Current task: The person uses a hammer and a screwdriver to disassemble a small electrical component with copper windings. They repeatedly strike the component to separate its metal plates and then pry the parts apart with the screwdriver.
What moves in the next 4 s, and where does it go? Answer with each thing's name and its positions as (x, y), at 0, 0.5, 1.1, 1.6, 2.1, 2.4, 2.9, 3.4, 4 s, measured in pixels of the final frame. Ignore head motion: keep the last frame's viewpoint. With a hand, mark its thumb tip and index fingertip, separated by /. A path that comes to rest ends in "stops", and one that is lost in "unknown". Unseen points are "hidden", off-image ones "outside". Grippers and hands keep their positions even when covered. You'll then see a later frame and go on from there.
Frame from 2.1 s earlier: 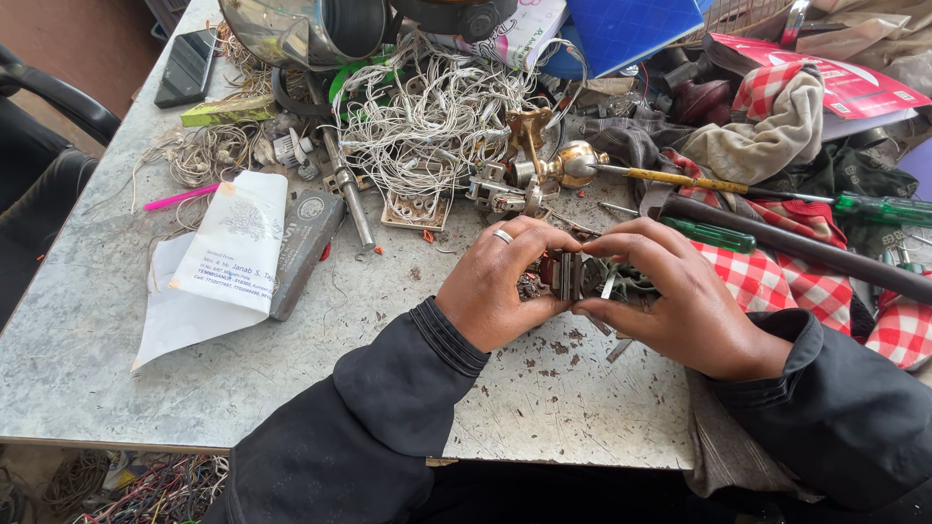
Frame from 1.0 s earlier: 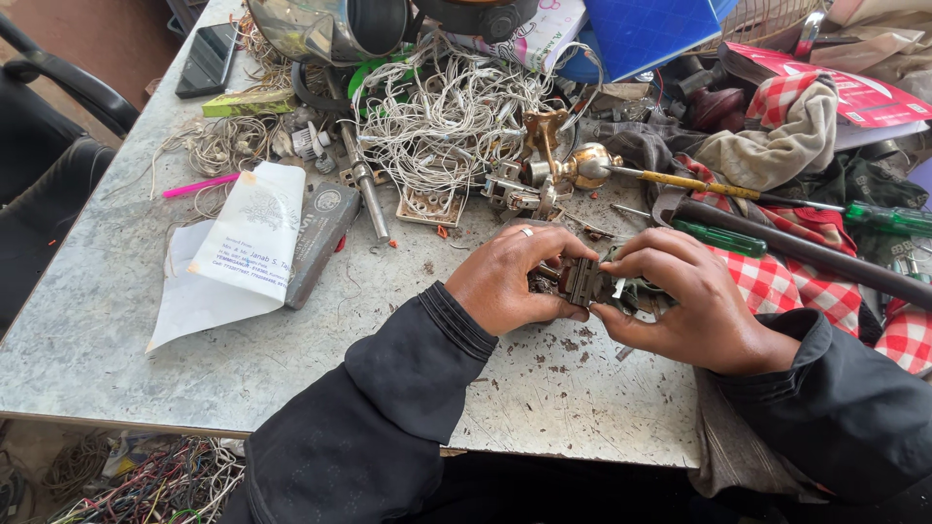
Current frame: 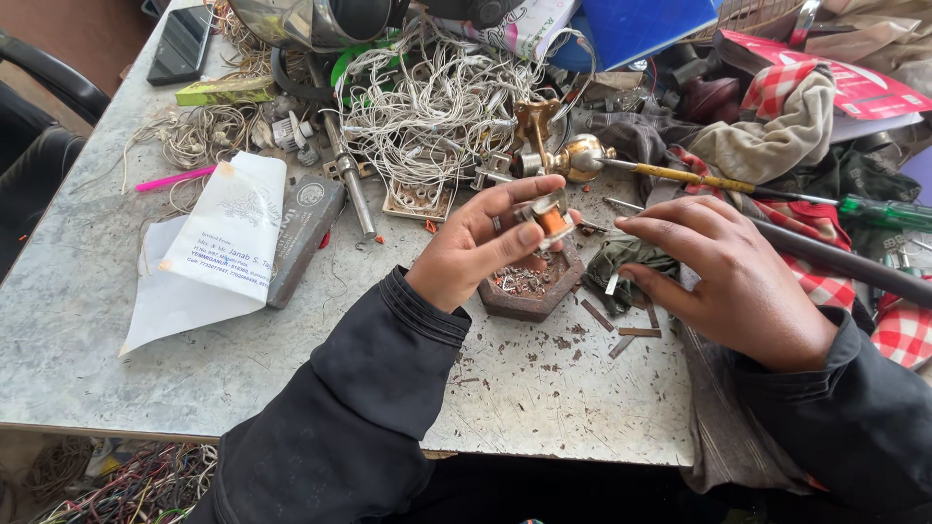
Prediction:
small transformer with copper windings: (546, 221) (521, 215) (541, 249) (557, 241) (575, 253) (577, 243) stops
claw hammer with dark handle: (794, 245) (733, 222) (726, 216) (708, 207) (757, 272) (664, 221) (766, 179) (740, 189) (751, 182)
left hand: (533, 230)/(555, 183) (526, 232)/(538, 181) (550, 268)/(565, 217) (548, 263)/(555, 217) (539, 261)/(577, 229) (553, 265)/(571, 220) (554, 263)/(567, 223) (541, 256)/(559, 225) (541, 255)/(553, 234)
right hand: (626, 281)/(620, 224) (750, 201)/(758, 193) (700, 213)/(727, 199) (698, 220)/(715, 176) (725, 267)/(756, 225) (677, 242)/(668, 197) (728, 221)/(729, 191) (702, 225)/(700, 209) (712, 219)/(707, 183)

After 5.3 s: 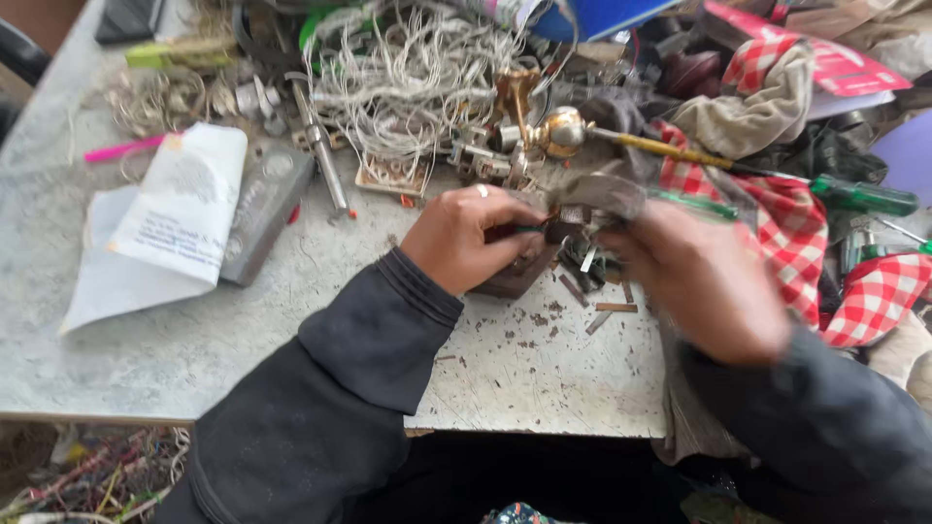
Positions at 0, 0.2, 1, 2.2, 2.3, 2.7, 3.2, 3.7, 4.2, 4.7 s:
small transformer with copper windings: (564, 229) (563, 215) (560, 219) (561, 218) (561, 217) (563, 220) (553, 218) (549, 217) (561, 208) (561, 206)
claw hammer with dark handle: (609, 204) (676, 187) (693, 189) (762, 163) (602, 195) (608, 184) (653, 193) (621, 201) (683, 183) (785, 134)
left hand: (535, 241)/(538, 217) (533, 240)/(531, 217) (551, 218)/(526, 216) (549, 219)/(519, 222) (547, 220)/(522, 219) (542, 221)/(521, 219) (539, 215)/(514, 224) (517, 228)/(536, 201) (535, 211)/(532, 194) (534, 212)/(532, 194)
right hand: (627, 230)/(638, 208) (635, 222)/(644, 176) (680, 229)/(684, 190) (667, 196)/(682, 187) (627, 220)/(638, 204) (607, 216)/(605, 181) (642, 233)/(635, 191) (620, 241)/(634, 223) (686, 223)/(682, 183) (724, 183)/(713, 173)

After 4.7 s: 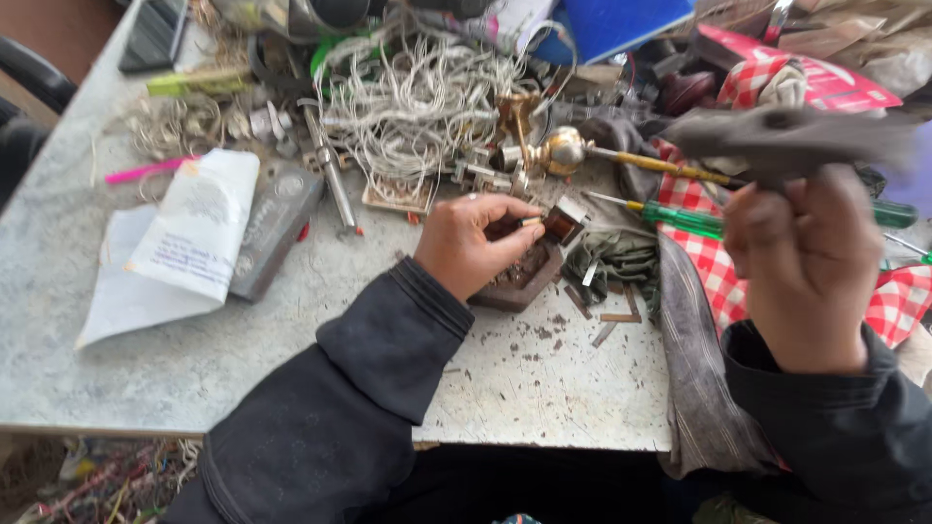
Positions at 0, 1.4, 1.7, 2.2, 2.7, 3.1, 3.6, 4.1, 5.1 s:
small transformer with copper windings: (564, 221) (553, 214) (571, 243) (563, 258) (559, 262) (540, 259) (547, 254) (551, 251) (518, 228)
claw hammer with dark handle: (779, 150) (742, 232) (742, 232) (742, 232) (742, 232) (742, 232) (742, 232) (742, 232) (694, 183)
left hand: (537, 227)/(535, 210) (508, 206)/(519, 203) (521, 229)/(535, 220) (553, 279)/(561, 237) (547, 284)/(560, 235) (542, 292)/(539, 236) (546, 289)/(543, 233) (533, 283)/(550, 259) (523, 254)/(525, 210)
right hand: (722, 198)/(712, 188) (593, 272)/(603, 183) (591, 281)/(599, 215) (584, 295)/(581, 238) (579, 305)/(575, 245) (568, 305)/(549, 252) (584, 293)/(583, 238) (573, 306)/(579, 245) (689, 199)/(704, 166)

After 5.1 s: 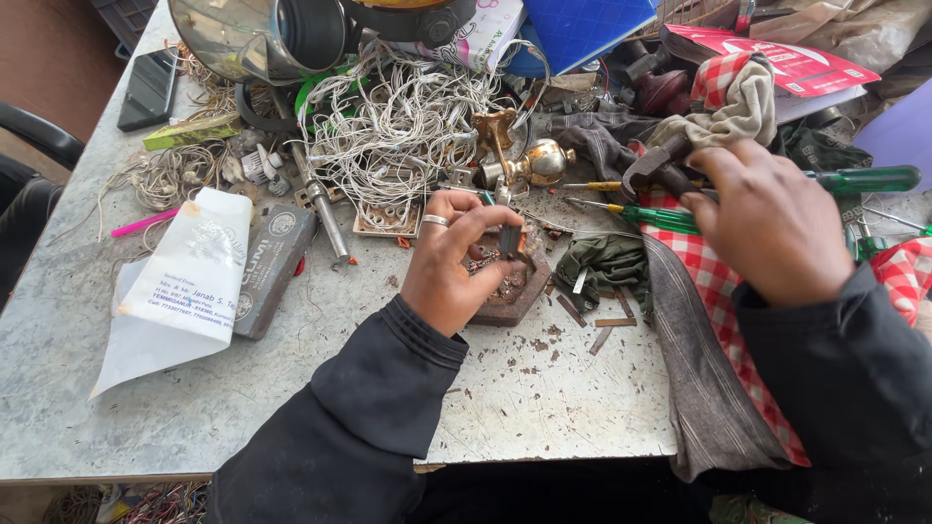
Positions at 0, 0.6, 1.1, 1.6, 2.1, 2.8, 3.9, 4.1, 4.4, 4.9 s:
small transformer with copper windings: (511, 242) (499, 243) (516, 247) (525, 244) (523, 241) (514, 234) (500, 230) (497, 233) (492, 233) (515, 245)
claw hammer with dark handle: (681, 180) (686, 167) (603, 253) (640, 218) (665, 194) (671, 170) (547, 232) (625, 167) (565, 220) (606, 205)
left hand: (519, 267)/(515, 223) (493, 233)/(482, 208) (501, 230)/(503, 217) (507, 225)/(512, 217) (500, 219)/(504, 212) (491, 216)/(494, 210) (480, 214)/(485, 207) (480, 213)/(485, 205) (475, 214)/(480, 206) (506, 232)/(511, 220)
right hand: (678, 196)/(690, 162) (681, 177)/(703, 165) (629, 266)/(615, 217) (630, 239)/(621, 215) (603, 238)/(610, 220) (619, 219)/(637, 215) (575, 241)/(589, 230) (604, 213)/(621, 214) (579, 247)/(590, 232) (609, 230)/(612, 199)

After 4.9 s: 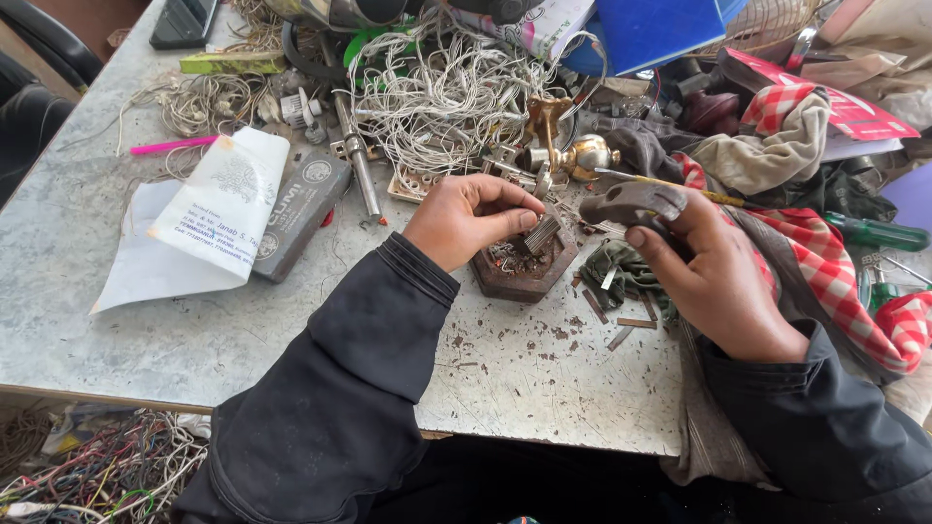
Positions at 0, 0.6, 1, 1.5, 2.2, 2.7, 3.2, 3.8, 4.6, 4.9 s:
small transformer with copper windings: (539, 234) (542, 236) (546, 239) (543, 232) (538, 223) (530, 214) (548, 227) (579, 262) (577, 256) (575, 255)
claw hammer with dark handle: (641, 208) (638, 219) (663, 219) (713, 210) (692, 194) (749, 164) (800, 238) stops
left hand: (532, 220)/(539, 209) (516, 213)/(525, 208) (528, 228)/(532, 216) (528, 221)/(530, 213) (523, 211)/(525, 204) (527, 219)/(519, 186) (550, 257)/(557, 202) (569, 280)/(585, 218) (563, 251)/(580, 211) (568, 257)/(582, 208)
right hand: (636, 234)/(642, 206) (630, 246)/(638, 215) (656, 239)/(664, 208) (652, 247)/(636, 218) (647, 236)/(637, 217) (734, 190)/(749, 158) (643, 244)/(641, 204) (583, 307)/(579, 248) (593, 281)/(589, 242) (593, 273)/(587, 243)

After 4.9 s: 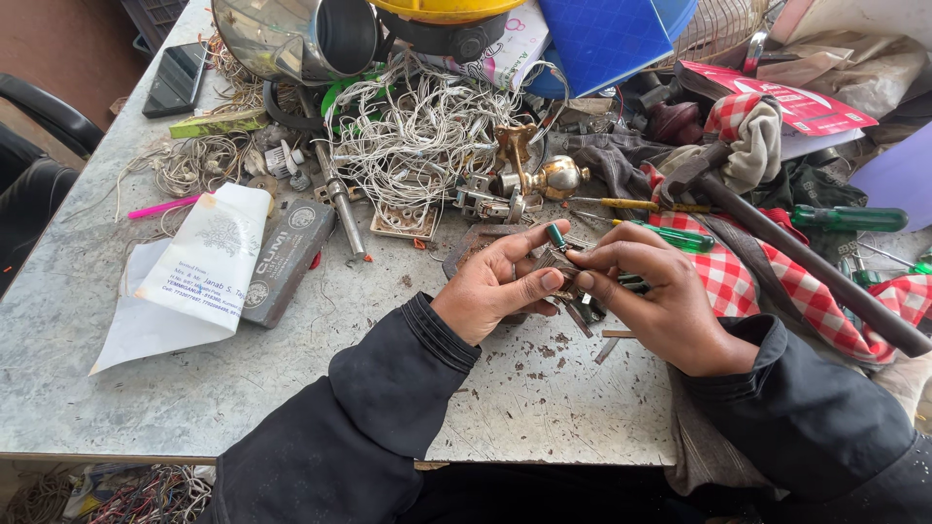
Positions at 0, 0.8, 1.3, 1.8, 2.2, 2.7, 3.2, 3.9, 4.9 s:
small transformer with copper windings: (561, 271) (553, 272) (549, 271) (552, 274) (554, 275) (551, 281) (538, 258) (553, 261) (553, 276)
left hand: (552, 274)/(564, 224) (554, 284)/(566, 224) (548, 269)/(562, 241) (550, 269)/(569, 243) (559, 278)/(562, 241) (574, 300)/(558, 248) (540, 260)/(544, 223) (546, 283)/(530, 232) (568, 313)/(572, 242)
right hand: (579, 287)/(571, 258) (584, 274)/(573, 253) (576, 286)/(572, 258) (584, 294)/(576, 282) (573, 297)/(580, 276) (577, 309)/(588, 300) (586, 281)/(595, 293) (566, 307)/(579, 278) (582, 295)/(585, 277)

